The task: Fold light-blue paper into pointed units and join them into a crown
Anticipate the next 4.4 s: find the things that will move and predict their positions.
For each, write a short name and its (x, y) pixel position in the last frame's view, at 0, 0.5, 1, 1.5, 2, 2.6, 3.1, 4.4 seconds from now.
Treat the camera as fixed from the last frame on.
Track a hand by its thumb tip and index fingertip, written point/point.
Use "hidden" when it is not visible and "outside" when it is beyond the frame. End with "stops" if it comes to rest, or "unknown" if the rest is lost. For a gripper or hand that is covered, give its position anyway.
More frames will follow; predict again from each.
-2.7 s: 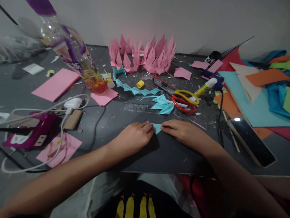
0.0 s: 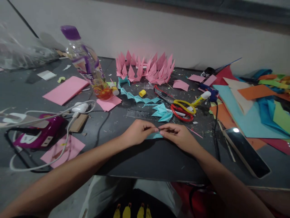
small folded light-blue paper unit: (155, 135) (158, 131) stops
left hand: (158, 129)/(157, 136) (154, 131)/(156, 129) (153, 131)/(156, 133) (153, 131)/(156, 133) (152, 134)/(153, 134) (152, 140)/(154, 135) (146, 147)/(156, 136) (157, 151)/(156, 140)
right hand: (160, 133)/(156, 131) (161, 130)/(157, 129) (161, 131)/(158, 132) (163, 131)/(157, 131) (164, 134)/(158, 132) (167, 135)/(159, 132) (173, 143)/(162, 132) (163, 145)/(155, 137)

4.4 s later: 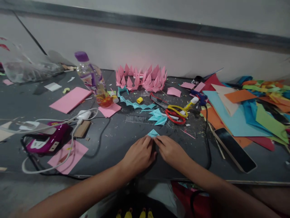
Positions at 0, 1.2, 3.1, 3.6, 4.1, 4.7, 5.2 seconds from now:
small folded light-blue paper unit: (153, 134) (153, 137) (164, 119) (160, 122) (157, 131) (162, 122) (159, 123)
light-blue chain of pointed paper units: (131, 104) (131, 104) (131, 104) (131, 104) (131, 104) (125, 102) (121, 111)
left hand: (154, 152)/(153, 142) (153, 138)/(152, 133) (153, 123)/(155, 123) unknown
right hand: (159, 146)/(152, 139) (156, 138)/(156, 136) (169, 119)/(169, 118) (165, 123)/(164, 122) (163, 129)/(161, 129) (167, 123)/(165, 120) (163, 125)/(163, 123)

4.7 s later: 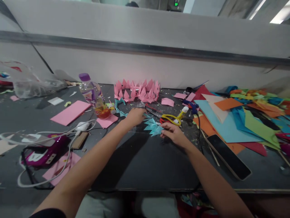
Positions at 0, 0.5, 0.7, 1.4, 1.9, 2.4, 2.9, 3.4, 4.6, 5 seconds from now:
small folded light-blue paper unit: (157, 131) (154, 132) (153, 133) (147, 142) (148, 141) (149, 140) (149, 141) (149, 141) (151, 140) (151, 140)
light-blue chain of pointed paper units: (122, 113) (118, 122) (117, 122) (117, 125) (117, 124) (118, 125) (117, 125) stops
left hand: (145, 117)/(147, 116) (141, 142)/(142, 142) (138, 143)/(140, 143) (138, 145)/(143, 142) (140, 141)/(144, 141) (141, 141)/(145, 141) (141, 141)/(146, 140) (142, 141)/(147, 140) (145, 141)/(148, 140) (146, 143)/(147, 144)
right hand: (161, 132)/(159, 129) (157, 134)/(158, 132) (156, 135)/(157, 134) (151, 141)/(150, 143) (151, 141)/(149, 142) (149, 142)/(146, 142) (149, 142)/(145, 142) (150, 143)/(146, 140) (151, 141)/(150, 142) (149, 143)/(148, 143)

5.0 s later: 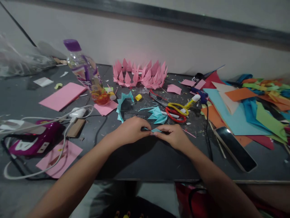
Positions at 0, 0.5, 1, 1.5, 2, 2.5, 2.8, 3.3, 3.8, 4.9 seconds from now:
small folded light-blue paper unit: (156, 131) (159, 128) (158, 126) (156, 129) (158, 123) (161, 124) (157, 124) (160, 135) (158, 140) (158, 140)
light-blue chain of pointed paper units: (120, 114) (120, 112) (120, 111) (119, 112) (118, 111) (123, 114) (124, 115) (128, 117) stops
yellow glue stick: (191, 104) (191, 104) (191, 104) (191, 104) (191, 104) (191, 104) (191, 103) (202, 100) (167, 132) (165, 136)
left hand: (150, 133)/(151, 134) (152, 132)/(153, 130) (149, 129)/(152, 125) (146, 128)/(151, 131) (145, 127)/(148, 128) (155, 129)/(159, 125) (156, 126)/(151, 123) (160, 137)/(163, 139) (155, 138)/(155, 141) (155, 138)/(159, 141)
right hand: (154, 133)/(152, 133) (157, 132)/(156, 128) (157, 130)/(159, 127) (156, 131)/(157, 131) (160, 126)/(161, 126) (170, 120)/(171, 119) (190, 113)/(186, 105) (194, 107)/(195, 95) (163, 136)/(163, 135) (159, 141)/(163, 140)

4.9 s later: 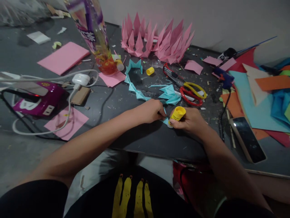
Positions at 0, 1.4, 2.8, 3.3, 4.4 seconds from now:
small folded light-blue paper unit: (166, 120) (169, 119) (174, 114) (163, 113) (158, 102)
yellow glue stick: (176, 116) (196, 105) (197, 104) (173, 111) (234, 81)
left hand: (163, 118)/(167, 121) (165, 119)/(167, 120) (169, 113)/(168, 115) (161, 119)/(161, 119) (161, 104)/(159, 103)
right hand: (168, 121)/(172, 121) (191, 101)/(187, 106) (194, 100)/(190, 104) (168, 114)/(170, 115) (250, 79)/(239, 75)

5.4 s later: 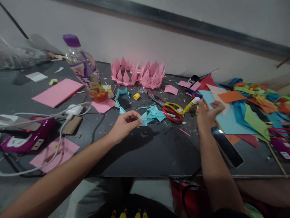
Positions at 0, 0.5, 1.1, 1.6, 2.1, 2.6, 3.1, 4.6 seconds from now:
small folded light-blue paper unit: (144, 119) (155, 116) (160, 115) (165, 115) (158, 117) (160, 118) (157, 119) (156, 121)
left hand: (144, 122)/(140, 121) (157, 118)/(152, 117) (150, 121)/(150, 120) (148, 118)/(147, 120) (147, 119)/(146, 122) (148, 120)/(148, 123) (148, 121)/(150, 123) (148, 123)/(152, 125)

